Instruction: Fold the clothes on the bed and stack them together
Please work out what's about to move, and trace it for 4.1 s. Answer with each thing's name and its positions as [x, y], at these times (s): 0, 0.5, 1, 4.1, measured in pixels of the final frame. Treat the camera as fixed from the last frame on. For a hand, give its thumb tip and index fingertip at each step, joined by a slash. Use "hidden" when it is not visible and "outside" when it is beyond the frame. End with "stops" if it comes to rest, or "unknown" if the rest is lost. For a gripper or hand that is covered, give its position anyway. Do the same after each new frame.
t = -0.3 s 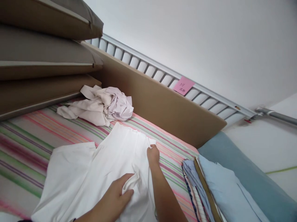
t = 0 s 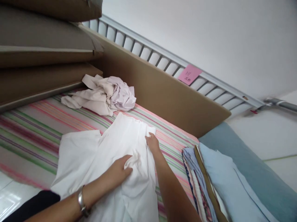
white blouse with black collar: [118, 174] [115, 182] [115, 185] [127, 189]
left hand: [129, 169]/[137, 159] [119, 165]/[124, 157] [121, 168]/[125, 161] [129, 163]/[132, 152]
right hand: [147, 137]/[149, 133] outside/[152, 220] [135, 202]/[140, 184] [156, 152]/[155, 149]

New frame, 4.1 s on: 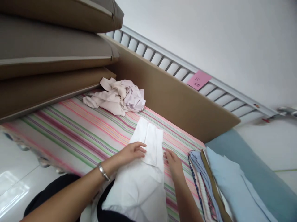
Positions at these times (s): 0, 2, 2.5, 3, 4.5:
white blouse with black collar: [142, 179] [146, 214] outside [150, 181] [147, 173]
right hand: [166, 150]/[164, 148] outside unknown

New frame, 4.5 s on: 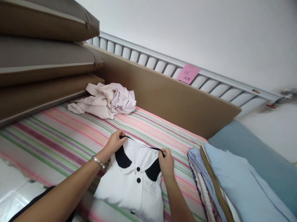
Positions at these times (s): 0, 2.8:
left hand: [127, 138]/[125, 136] [110, 164]/[110, 165]

